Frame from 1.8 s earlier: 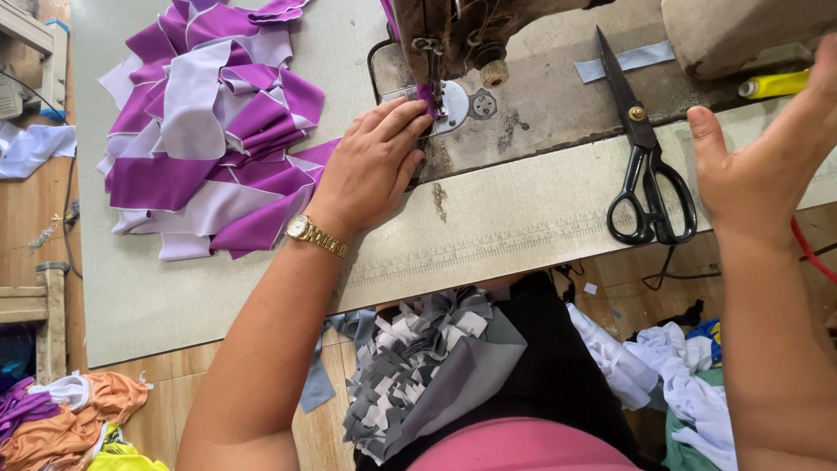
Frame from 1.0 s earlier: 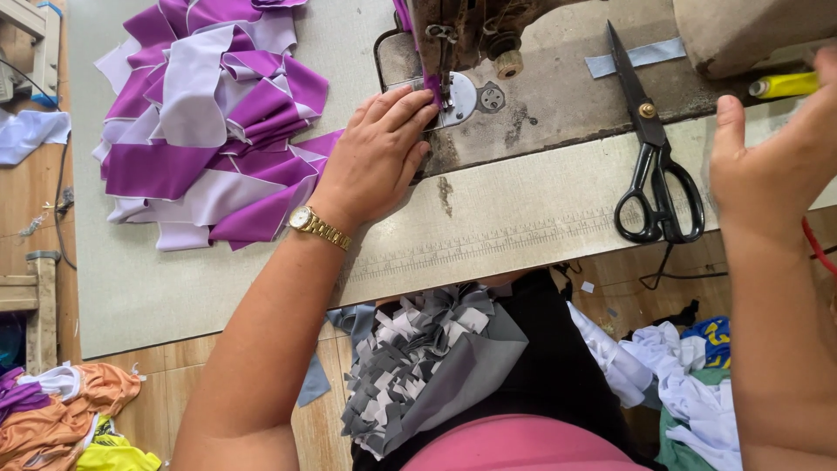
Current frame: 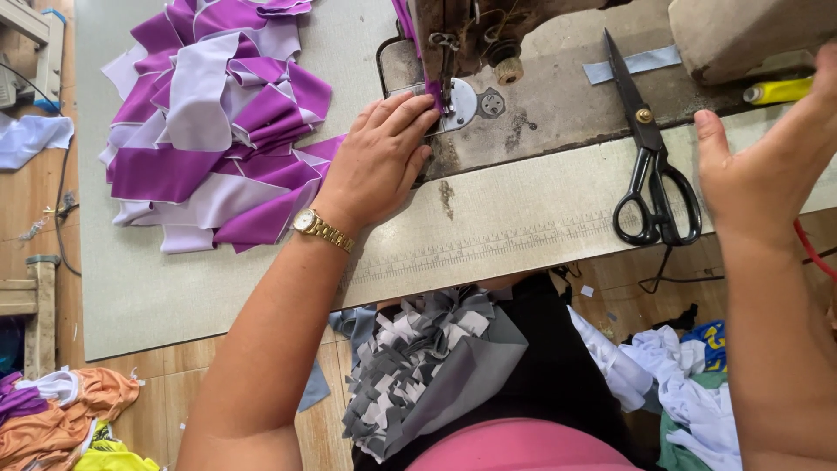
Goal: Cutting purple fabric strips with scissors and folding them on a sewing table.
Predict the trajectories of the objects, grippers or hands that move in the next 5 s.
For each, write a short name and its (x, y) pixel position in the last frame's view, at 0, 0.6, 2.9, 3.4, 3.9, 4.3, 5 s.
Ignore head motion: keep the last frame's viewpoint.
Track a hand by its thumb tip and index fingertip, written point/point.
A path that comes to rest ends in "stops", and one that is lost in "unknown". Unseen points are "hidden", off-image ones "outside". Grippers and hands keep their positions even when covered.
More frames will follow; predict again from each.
purple fabric strip with lavender back: hidden hidden hidden (256, 182) (260, 194) (378, 294) (523, 429)
left hand: (428, 147)/(439, 111) (430, 147)/(439, 113) (246, 11)/(245, 7) (244, 146)/(244, 139) (242, 195)/(233, 185) (474, 369)/(466, 345) (487, 414)/(514, 415)

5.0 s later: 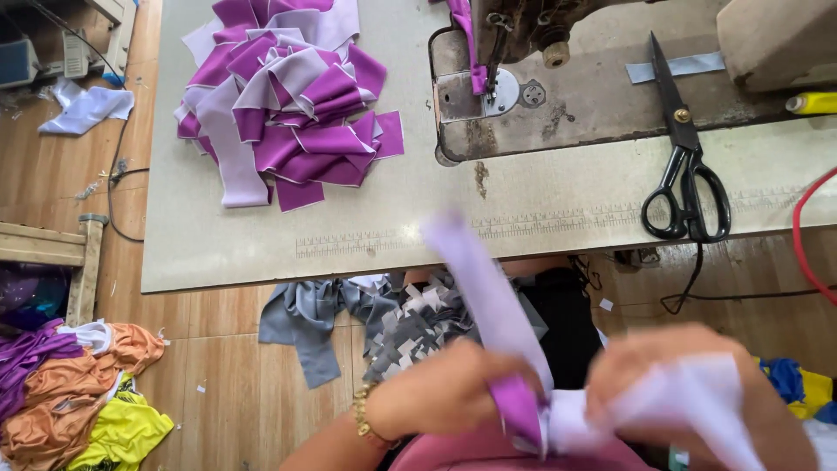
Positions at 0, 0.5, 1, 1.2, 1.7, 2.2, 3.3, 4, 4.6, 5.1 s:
purple fabric strip with lavender back: (536, 392) (534, 301) (533, 323) (526, 313) (533, 306) (517, 308) (503, 278) (502, 238) stops
left hand: (501, 381)/(528, 384) (528, 349)/(519, 273) (533, 313)/(523, 317) (517, 295)/(522, 296) (522, 300)/(506, 257) (499, 280)/(495, 277) (459, 181)/(454, 182) (493, 113)/(479, 104) (487, 127)/(480, 119) (481, 117)/(481, 104)
right hand: (633, 399)/(617, 411) (506, 314)/(547, 322) (543, 308)/(540, 280) (548, 291)/(559, 251) (536, 292)/(567, 258) (494, 326)/(530, 256) (513, 278)/(530, 249) (503, 207)/(504, 189) (494, 205)/(495, 183) (481, 173)/(489, 139)

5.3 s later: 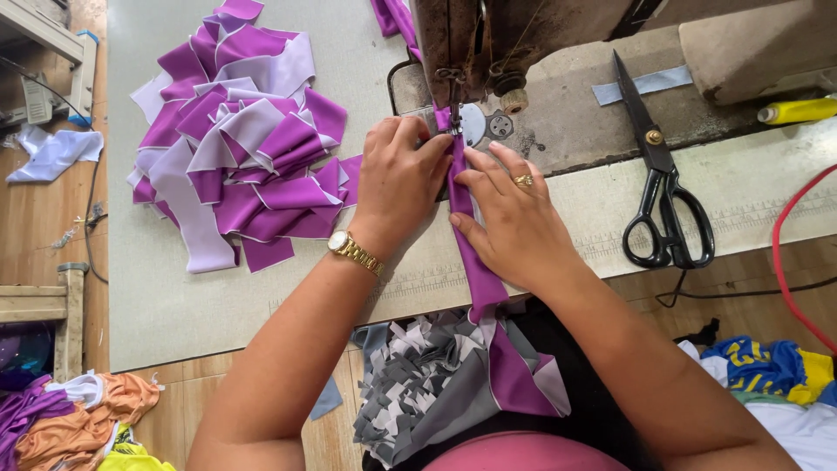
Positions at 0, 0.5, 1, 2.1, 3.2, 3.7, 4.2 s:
left hand: (449, 154)/(448, 141) (448, 152)/(444, 138) (458, 153)/(445, 137) (452, 155)/(447, 138) (449, 180)/(464, 164) stops
right hand: (450, 217)/(461, 181) (449, 215)/(459, 177) (446, 221)/(457, 180) (446, 219)/(458, 177) (749, 125)/outside (752, 125)/outside (765, 129)/(805, 102)

